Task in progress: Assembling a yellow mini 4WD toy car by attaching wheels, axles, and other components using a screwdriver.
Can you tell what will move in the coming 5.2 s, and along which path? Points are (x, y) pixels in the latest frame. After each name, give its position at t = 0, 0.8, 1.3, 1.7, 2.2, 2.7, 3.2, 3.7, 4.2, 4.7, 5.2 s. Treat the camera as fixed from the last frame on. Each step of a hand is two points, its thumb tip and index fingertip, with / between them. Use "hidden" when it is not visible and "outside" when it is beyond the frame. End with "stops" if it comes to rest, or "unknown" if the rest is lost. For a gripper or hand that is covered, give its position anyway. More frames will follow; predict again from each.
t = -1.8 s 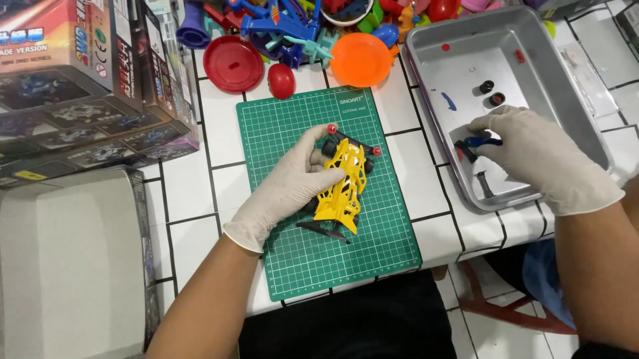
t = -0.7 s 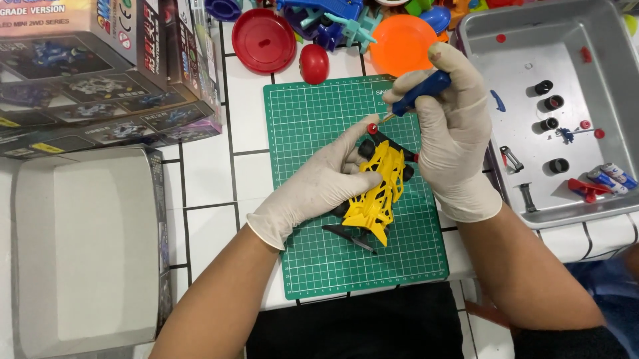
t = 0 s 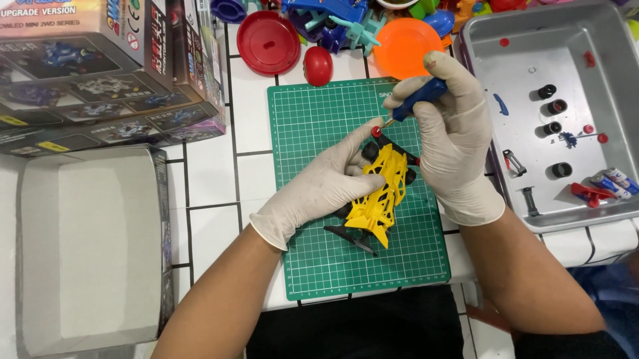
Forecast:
yellow mini 4WD toy car: (379, 193) (380, 195) (380, 193) (379, 194) (375, 195) (369, 208) stops
blue-handled screwdriver: (414, 103) (406, 100) (409, 101) (413, 98) (424, 97) (403, 109) (395, 111) (394, 112) (394, 113) (419, 102) (413, 106)
left hand: (381, 179)/(385, 118) (381, 181)/(382, 119) (381, 178)/(384, 118) (381, 180)/(383, 117) (378, 158)/(379, 128) (358, 144)/(379, 147) (357, 143)/(378, 146) (356, 141)/(377, 147) (365, 141)/(372, 156) (359, 145)/(375, 144) (360, 144)/(377, 145)
right hand: (421, 99)/(429, 65) (408, 102)/(419, 60) (404, 103)/(420, 63) (412, 99)/(428, 57) (430, 85)/(446, 56) (405, 97)/(419, 73) (398, 99)/(410, 76) (396, 100)/(405, 76) (392, 101)/(408, 79) (422, 90)/(441, 61) (417, 96)/(432, 65)

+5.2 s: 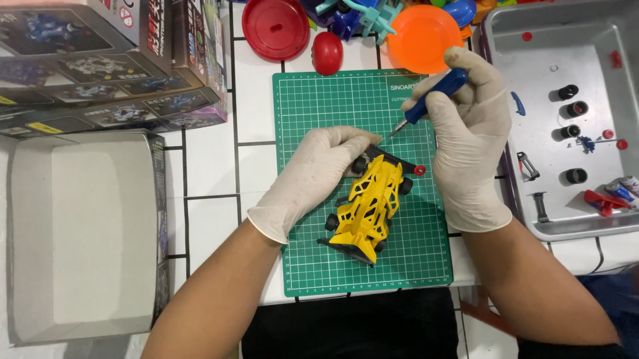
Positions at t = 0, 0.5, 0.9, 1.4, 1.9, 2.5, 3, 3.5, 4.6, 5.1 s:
blue-handled screwdriver: (427, 103) (408, 123) (404, 127) (404, 126) (401, 128) (387, 132) (404, 125) (391, 134) (387, 139) (391, 132)
left hand: (368, 140)/(385, 142) (362, 141)/(385, 141) (365, 139)/(384, 142) (363, 140)/(383, 145) (364, 139)/(383, 143) (366, 140)/(382, 150) (364, 140)/(384, 140) (367, 140)/(386, 144) (368, 140)/(386, 149) (365, 145)/(371, 147)
right hand: (432, 92)/(451, 59) (403, 125)/(425, 96) (398, 132)/(417, 103) (398, 129)/(418, 103) (395, 134)/(412, 106) (388, 139)/(385, 101) (407, 130)/(418, 98) (394, 139)/(398, 114) (388, 142)/(387, 119) (390, 135)/(396, 107)

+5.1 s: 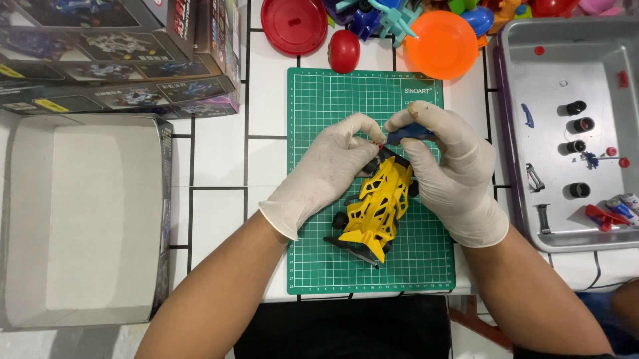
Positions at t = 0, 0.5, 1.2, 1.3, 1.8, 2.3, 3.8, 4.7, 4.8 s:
blue-handled screwdriver: (407, 134) (409, 134) (409, 132) (408, 132) (409, 131) (409, 132) (412, 128) (515, 115) (554, 129)
left hand: (378, 145)/(383, 148) (379, 146)/(384, 150) (379, 150)/(383, 151) (380, 151)/(384, 150) (382, 149)/(386, 150) (381, 148)/(387, 150) (371, 150)/(386, 148) (383, 148)/(391, 132) (382, 147)/(393, 141)
right hand: (406, 137)/(416, 109) (410, 139)/(422, 110) (413, 138)/(418, 104) (413, 137)/(416, 104) (407, 135)/(415, 105) (403, 137)/(415, 108) (405, 138)/(408, 99) (533, 98)/(509, 65) (547, 129)/(546, 74)

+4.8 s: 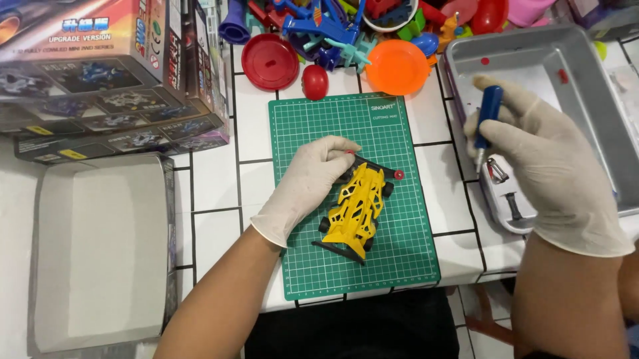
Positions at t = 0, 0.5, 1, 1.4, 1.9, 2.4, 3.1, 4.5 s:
yellow mini 4WD toy car: (356, 208) (354, 198) (347, 167) (345, 155) stops
blue-handled screwdriver: (486, 124) (501, 144) (508, 158) stops
left hand: (353, 157)/(364, 151) (343, 151)/(349, 137) (320, 128)/(319, 108) (359, 144)/(339, 112) (356, 140)/(332, 104) (355, 140)/(312, 96) (354, 140)/(310, 105) (350, 138)/(308, 105)
right hand: (480, 125)/(475, 81) (515, 155)/(497, 131) (352, 157)/(355, 124) (347, 144)/(345, 124) (368, 134)/(385, 111) (366, 139)/(401, 95) (364, 139)/(390, 88) (360, 137)/(376, 105)

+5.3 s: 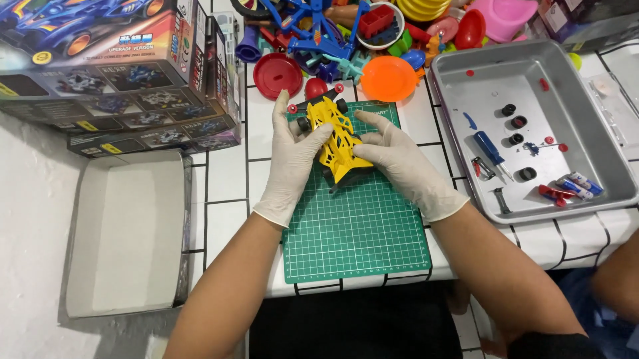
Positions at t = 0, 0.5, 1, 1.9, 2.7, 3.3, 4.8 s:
yellow mini 4WD toy car: (332, 138) (336, 143) (333, 143) (334, 143) (349, 149) stops
left hand: (335, 125)/(287, 93) (338, 129)/(288, 96) (334, 125)/(279, 100) (335, 124)/(283, 107) (352, 139)/(304, 84) (355, 146)/(311, 90) (349, 144)/(313, 98)
right hand: (349, 153)/(357, 114) (352, 149)/(354, 123) (349, 178)/(350, 119) (349, 155)/(348, 124) (363, 139)/(381, 93) (364, 135)/(385, 106) (574, 152)/(575, 146)

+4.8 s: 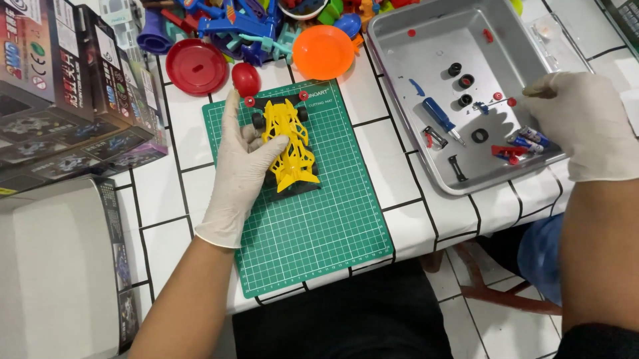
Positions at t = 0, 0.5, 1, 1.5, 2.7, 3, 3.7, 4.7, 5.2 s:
yellow mini 4WD toy car: (288, 146) (287, 142) (290, 141) (289, 137) (237, 118) (236, 117) (248, 118) (252, 117) (254, 118)
small red guide roller: (511, 102) (478, 105) (440, 108) (396, 112) (303, 159) (308, 159) (312, 147) (305, 151) (306, 152)
left hand: (285, 138)/(236, 90) (285, 143)/(242, 96) (293, 148)/(278, 114) (290, 143)/(282, 119) (251, 118)/(238, 105) (251, 118)/(232, 100) (260, 119)/(244, 103) (261, 123)/(246, 102) (262, 123)/(250, 103)
right hand: (524, 106)/(525, 100) (518, 107)/(509, 110) (521, 102)/(518, 94) (398, 116)/(395, 103) (322, 153)/(310, 141) (314, 164)/(308, 155) (310, 157)/(308, 134) (306, 161)/(303, 143) (305, 161)/(303, 143)

